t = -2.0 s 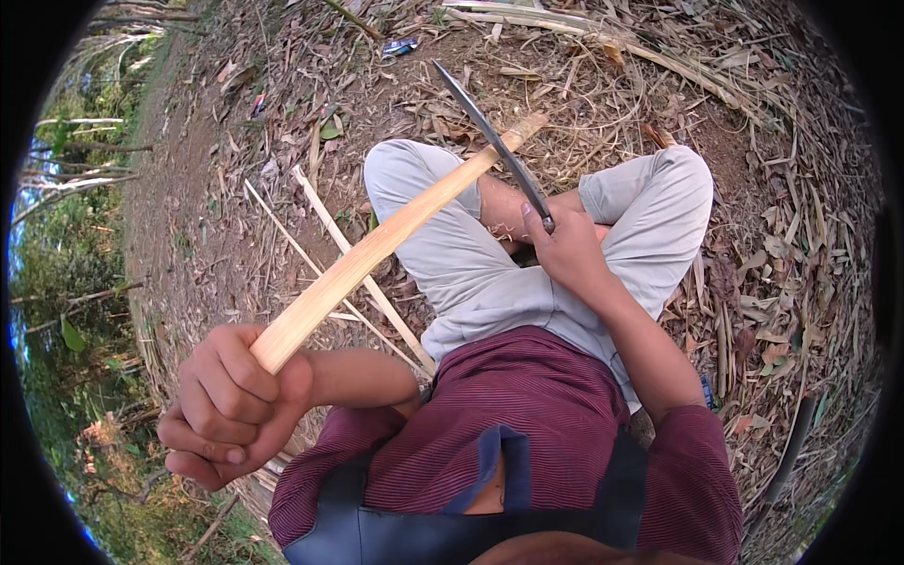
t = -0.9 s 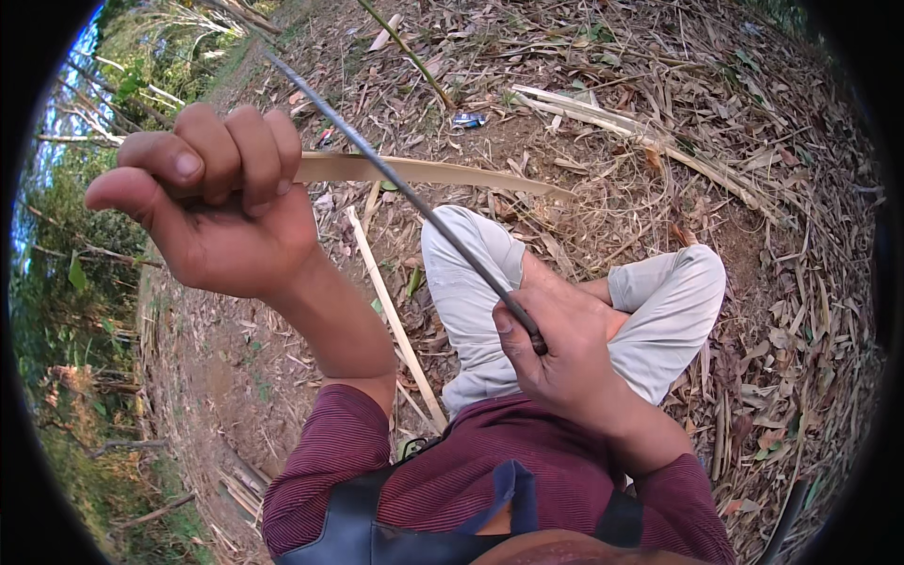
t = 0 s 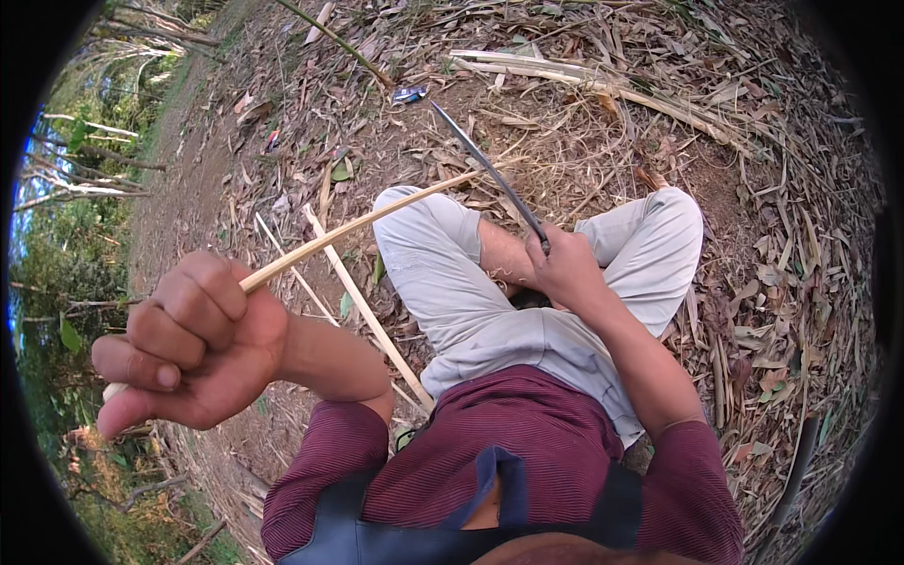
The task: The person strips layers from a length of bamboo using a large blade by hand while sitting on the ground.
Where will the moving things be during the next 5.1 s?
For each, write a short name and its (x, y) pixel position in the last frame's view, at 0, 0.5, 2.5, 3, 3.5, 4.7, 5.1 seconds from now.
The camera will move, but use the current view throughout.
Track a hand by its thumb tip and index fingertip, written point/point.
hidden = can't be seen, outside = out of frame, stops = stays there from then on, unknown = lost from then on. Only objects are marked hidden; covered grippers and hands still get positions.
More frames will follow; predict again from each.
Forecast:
pale flat bamboo strip: (374, 215) (373, 202) hidden hidden (320, 116) (323, 184) (329, 189)
large steel machete: (497, 178) (489, 173) (553, 174) (556, 174) (559, 172) (499, 168) (523, 184)
left hand: (109, 421)/(167, 376) (96, 398)/(153, 354) unknown
right hand: (521, 238)/(534, 242) (520, 241)/(534, 238) (561, 199)/(564, 223) (561, 198)/(567, 218) (559, 197)/(567, 212) (511, 203)/(520, 206) (539, 213)/(551, 223)

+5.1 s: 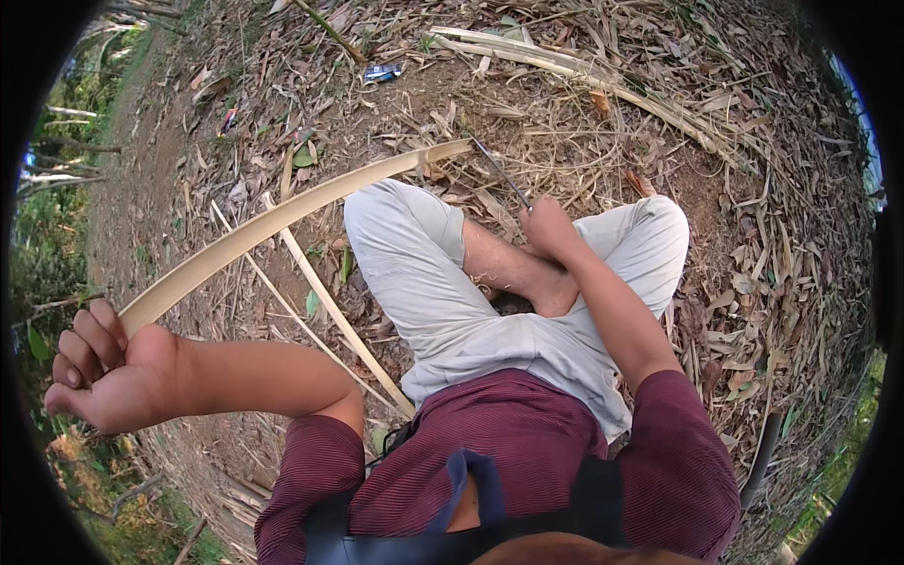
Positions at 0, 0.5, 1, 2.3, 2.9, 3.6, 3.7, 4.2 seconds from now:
pale flat bamboo strip: (304, 203) (301, 222) (354, 290) (375, 305) (380, 311) (351, 287) (352, 286) (361, 291)
large steel machete: (506, 178) (513, 181) (450, 220) (338, 313) (444, 208) (393, 256) (419, 217) (387, 269)
left hand: (46, 404)/(77, 366) (68, 455)/(104, 419) outside/(216, 524) outside/(275, 554) outside/(290, 561) (200, 559)/(238, 533) (196, 555)/(233, 528) (210, 555)/(245, 528)
right hand: (521, 210)/(532, 220) (525, 212)/(535, 222) (493, 288)/(503, 283) (442, 375)/(459, 356) (479, 275)/(486, 274) (470, 309)/(486, 299) (476, 286)/(488, 278) (483, 291)/(481, 282)

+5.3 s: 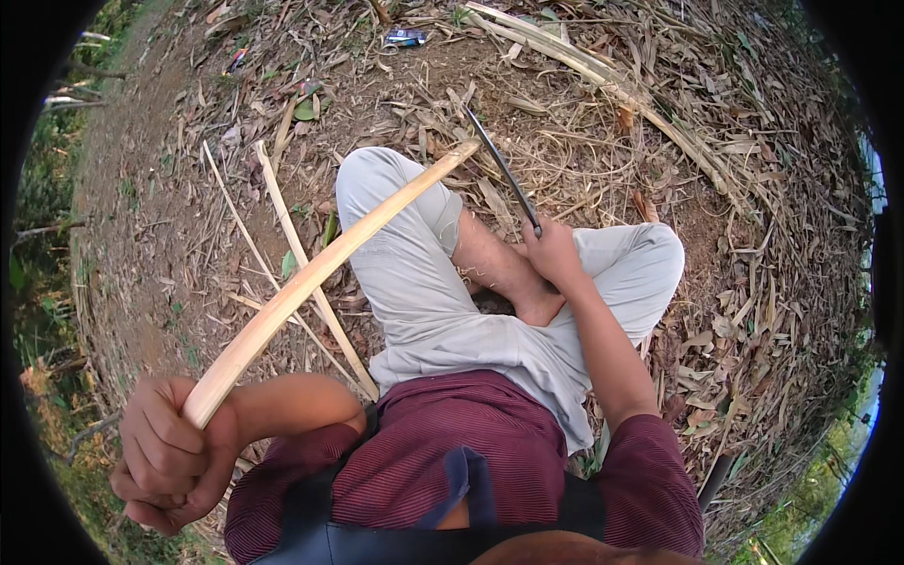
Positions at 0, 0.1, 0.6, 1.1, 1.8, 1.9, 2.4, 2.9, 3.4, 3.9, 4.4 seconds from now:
pale flat bamboo strip: (336, 253) (340, 257) (350, 297) (312, 385) (368, 404) (369, 405) (373, 389) (371, 402) (376, 412) (427, 377) (429, 387)
large steel machete: (508, 174) (507, 180) (304, 332) (399, 248) (348, 304) (390, 238) (304, 382) (310, 406) (357, 316) (431, 238) (443, 239)
left hand: (137, 513)/(171, 488) (157, 531)/(180, 491) outside/(218, 506) outside/(225, 544) outside outside outside outside outside outside outside
right hand: (525, 222)/(532, 230) (525, 236)/(532, 244) (437, 371)/(421, 340) (463, 328)/(472, 316) (440, 361)/(455, 355) (450, 322)/(468, 321) (422, 405)/(446, 388) (419, 417)/(445, 390) (441, 373)/(466, 365) (472, 308)/(493, 313) (479, 307)/(490, 310)

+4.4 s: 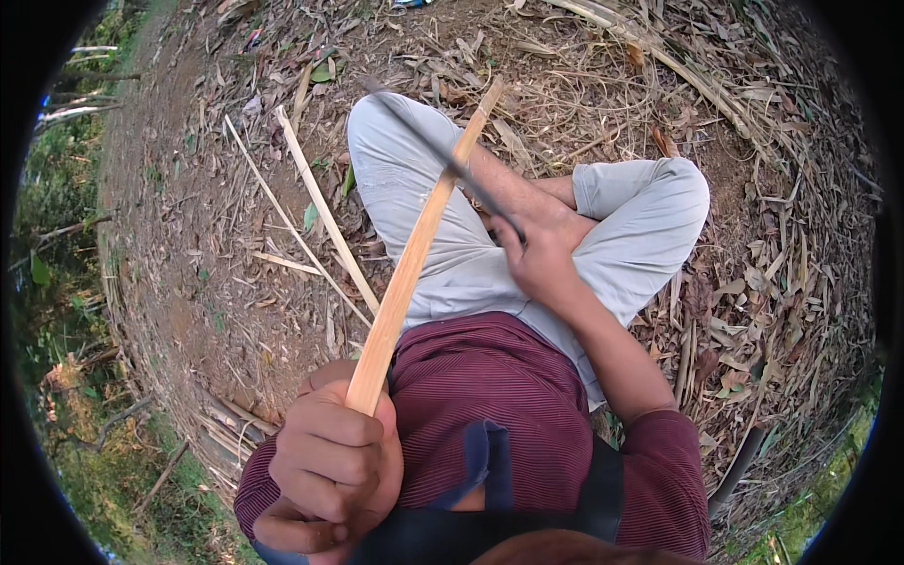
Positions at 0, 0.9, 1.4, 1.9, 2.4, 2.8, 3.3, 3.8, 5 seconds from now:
pale flat bamboo strip: (412, 260) (396, 233) (297, 180) (269, 115) (259, 122) (264, 125) (281, 98) (283, 119) (300, 32)
large steel machete: (452, 162) (500, 126) (541, 134) (549, 138) (552, 140) (552, 140) (550, 140) (336, 126) (400, 100)
left hand: outside/(338, 524) (242, 531)/(279, 497) (92, 384)/(112, 352) (59, 376)/(52, 282) (58, 427)/(42, 335) unknown
right hand: (491, 229)/(504, 235) (515, 163)/(526, 188) (538, 165)/(538, 184) (543, 166)/(545, 182) (544, 166)/(549, 179) (544, 167)/(548, 178) (544, 165)/(547, 178) (402, 184)/(417, 178) (463, 132)/(475, 129)

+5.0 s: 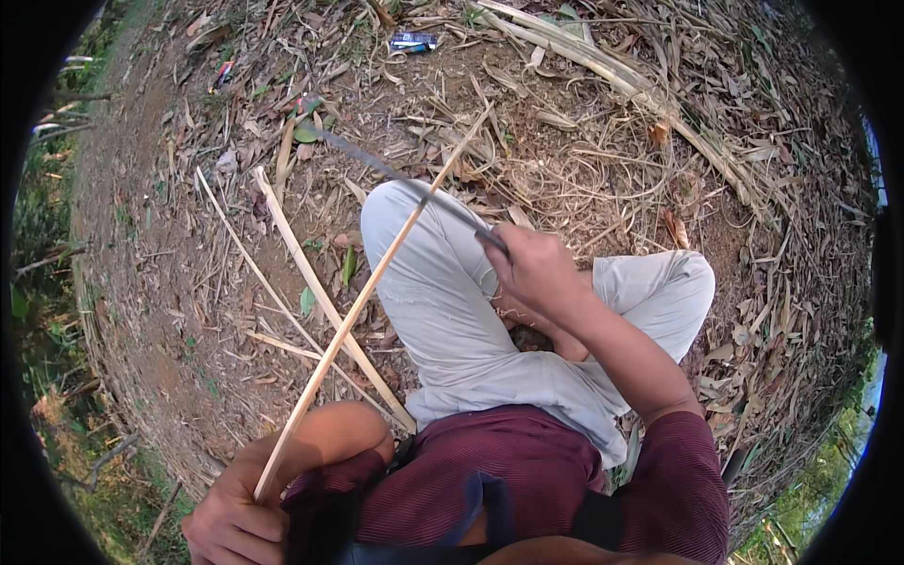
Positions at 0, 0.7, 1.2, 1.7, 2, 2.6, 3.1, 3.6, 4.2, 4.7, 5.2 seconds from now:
pale flat bamboo strip: (370, 287) (318, 240) (317, 298) (404, 315) (404, 315) (430, 280) (554, 260) (615, 270) (615, 282) (640, 290) (635, 299)
large steel machete: (420, 191) (525, 164) (504, 177) (537, 219) (526, 212) (590, 161) (454, 326) (502, 389) (763, 196) (525, 369) (503, 394)
left hand: outside (131, 431)/(157, 420) (228, 443)/(240, 428) (414, 444)/(384, 427) (380, 328)/(386, 332) (430, 321)/(461, 324) (535, 338)/(538, 363) (550, 373)/(572, 347) (583, 359)/(595, 367) (576, 385)/(587, 397) (588, 399)/(569, 409)
right hand: (494, 237)/(506, 231) (546, 203)/(562, 210) (540, 219)/(556, 218) (534, 227)/(549, 220) (533, 227)/(549, 221) (591, 252)/(600, 252) (562, 351)/(579, 326) (562, 404)/(632, 348) (757, 267)/(736, 273) (579, 408)/(640, 368) (565, 416)/(625, 361)

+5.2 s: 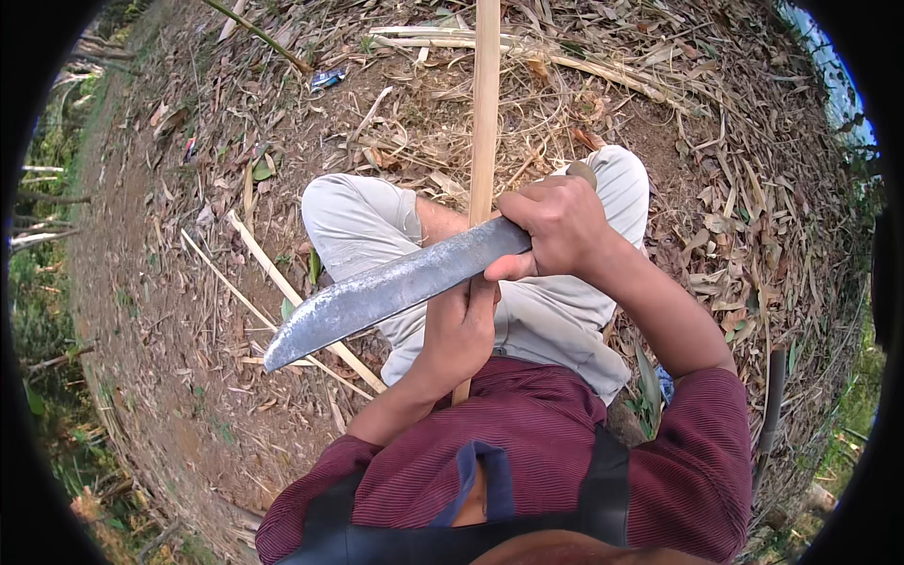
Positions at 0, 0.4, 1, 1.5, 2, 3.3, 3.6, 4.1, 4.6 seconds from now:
pale flat bamboo strip: (483, 148) (471, 150) (445, 121) (482, 146) (366, 127) (375, 168) (357, 151) (446, 111) (466, 121)
large steel machete: (410, 278) (643, 23) (383, 234) (588, 26) (493, 138) (507, 191) (492, 170) (389, 217) (410, 238)
left hand: (488, 254)/(492, 288) (470, 281)/(481, 296) (451, 220)/(473, 246) (473, 271)/(483, 283) (371, 208)/(402, 208) (393, 206)/(413, 216) (380, 213)/(405, 212) (452, 217)/(470, 225) (474, 238)/(482, 234)
right hand: (480, 286)/(527, 223) (646, 51)/(653, 98) (448, 254)/(508, 211) (578, 70)/(601, 121) (520, 166)/(550, 183) (513, 200)/(551, 197) (508, 185)/(549, 189) (458, 247)/(517, 209) (479, 221)/(539, 179)

